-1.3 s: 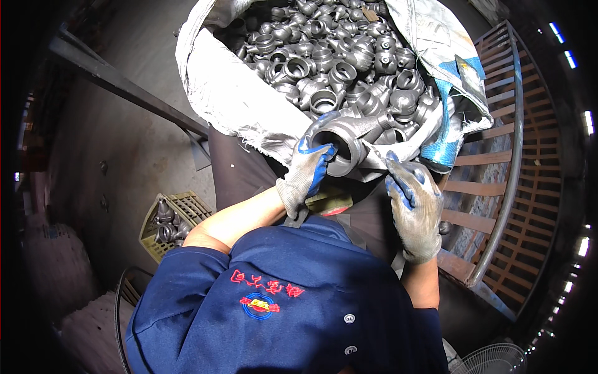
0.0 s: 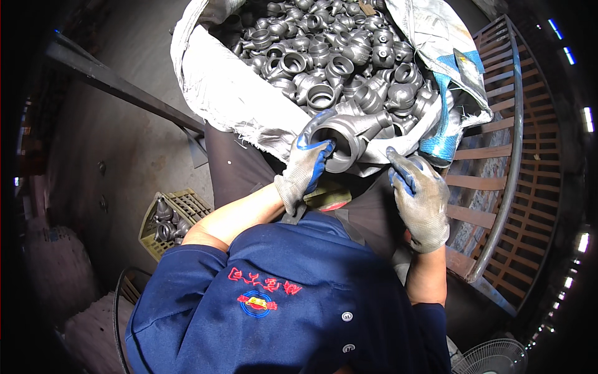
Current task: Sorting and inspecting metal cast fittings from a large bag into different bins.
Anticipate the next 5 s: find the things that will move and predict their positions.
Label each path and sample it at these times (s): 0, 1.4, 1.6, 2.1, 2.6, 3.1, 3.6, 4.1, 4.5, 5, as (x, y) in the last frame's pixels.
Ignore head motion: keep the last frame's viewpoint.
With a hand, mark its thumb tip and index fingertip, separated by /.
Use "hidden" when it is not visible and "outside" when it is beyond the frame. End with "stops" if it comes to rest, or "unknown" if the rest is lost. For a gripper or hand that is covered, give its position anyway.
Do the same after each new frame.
gray cast metal fitting: (346, 137) (357, 149) (355, 149) (353, 149) (352, 147) (350, 144) (345, 138) (347, 140) (350, 148) (369, 167)
thin metal scraping tool: (396, 166) (411, 144) (410, 149) (408, 152) (407, 150) (399, 148) (384, 176) (388, 179) (365, 168) (425, 144)
left hand: (332, 148)/(333, 116) (346, 166)/(354, 139) (344, 166)/(354, 138) (332, 159)/(343, 117) (334, 157)/(342, 116) (344, 159)/(349, 132) (341, 152)/(341, 120) (336, 145)/(336, 112) (341, 161)/(350, 132) (354, 154)/(368, 160)
right hand: (396, 176)/(394, 156) (373, 154)/(385, 142) (378, 166)/(383, 147) (372, 164)/(379, 146) (369, 161)/(377, 144) (370, 166)/(377, 145) (388, 197)/(389, 171) (381, 192)/(383, 166) (367, 191)/(368, 162) (398, 158)/(402, 129)

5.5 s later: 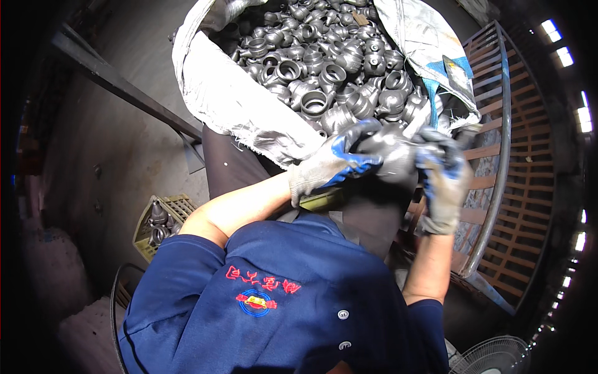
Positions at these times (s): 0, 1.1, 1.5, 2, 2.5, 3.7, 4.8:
gray cast metal fitting: (338, 120) (344, 114) (323, 109) (364, 133) (354, 126) (344, 142) (332, 131)
thin metal scraping tool: (458, 142) (531, 178) (336, 125) (425, 136) (413, 133) (396, 141) (363, 162)
left hand: (379, 155)/(379, 130) (345, 97)/(345, 101) (327, 102)/(329, 101) (314, 103)/(322, 90) (316, 113)/(327, 110) (322, 109)/(354, 119) (317, 124)/(319, 105)
right hand: (425, 149)/(431, 132) (516, 180)/(513, 164) (327, 136)/(342, 108) (400, 140)/(408, 129) (391, 137)/(389, 136) (393, 149)/(396, 123) (378, 183)/(373, 162)

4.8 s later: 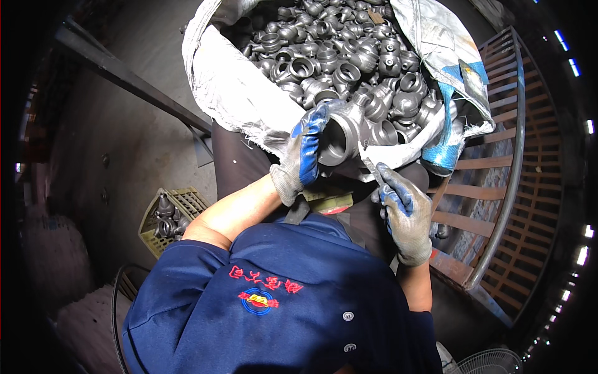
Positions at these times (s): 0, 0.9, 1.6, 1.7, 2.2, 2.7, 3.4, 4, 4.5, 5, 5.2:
gray cast metal fitting: (343, 136) (343, 139) (351, 147) (354, 147) (354, 149) (364, 169) (375, 162) (382, 156) (380, 150) (382, 153) (378, 149)
thin metal scraping tool: (373, 169) (379, 165) (393, 143) (395, 144) (394, 150) (410, 127) (436, 146) (428, 151) (439, 154) stops
left hand: (328, 127)/(330, 107) (330, 136)/(332, 114) (331, 117)/(357, 122) (332, 122)/(353, 122) (337, 120)/(362, 126) (355, 142)/(374, 140) (368, 194)/(387, 155) (366, 196)/(381, 162) (337, 154)/(346, 142) (369, 167)/(375, 136) (351, 134)/(354, 125)
right hand: (387, 192)/(383, 170) (387, 189)/(388, 166) (371, 161)/(381, 134) (373, 158)/(385, 130) (369, 166)/(382, 142) (387, 138)/(391, 117) (410, 145)/(412, 140) (405, 148)/(410, 141) (422, 145)/(427, 144) (416, 149)/(420, 141) (421, 148)/(417, 139)

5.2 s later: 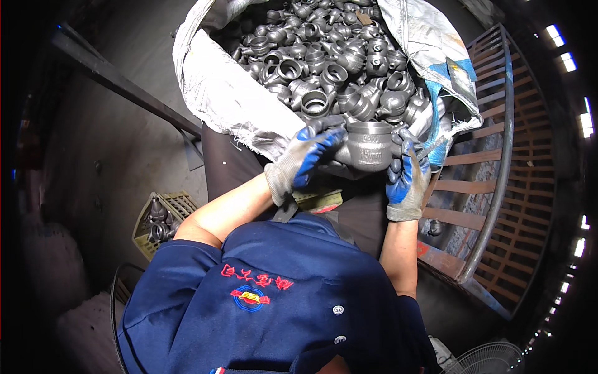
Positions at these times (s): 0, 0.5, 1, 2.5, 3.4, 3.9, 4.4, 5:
gray cast metal fitting: (365, 146) (350, 136) (395, 156) hidden hidden hidden hidden hidden
gray cast metal fitting: hidden hidden hidden (343, 114) (350, 141) (336, 123) (348, 122) (335, 126)
thin metal scraping tool: (430, 149) (411, 139) (462, 146) (433, 140) (380, 140) (384, 138) (404, 145) (395, 154)
left hand: (338, 132)/(341, 123) (313, 110)/(323, 109) (359, 129)/(361, 150) (322, 115)/(330, 110) (347, 154)/(352, 132) (308, 95)/(329, 96) (325, 113)/(333, 88) (308, 100)/(315, 89)
right hand: (409, 143)/(404, 135) (394, 141)/(390, 140) (436, 157)/(440, 140) (416, 146)/(413, 134) (358, 143)/(369, 124) (373, 144)/(369, 144) (384, 145)/(384, 148) (373, 157)/(370, 141)

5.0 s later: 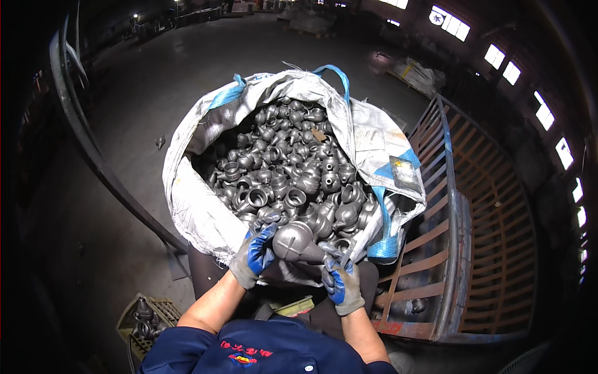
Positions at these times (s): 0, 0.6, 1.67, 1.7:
thin metal scraping tool: (347, 255) (358, 249) stops
left hand: (272, 224)/(277, 214) (284, 224)/(295, 218) (281, 224)/(296, 232) (281, 224)/(297, 232)
right hand: (328, 262)/(325, 249) (335, 257)/(336, 242) (337, 252)/(339, 246) (337, 253)/(338, 247)

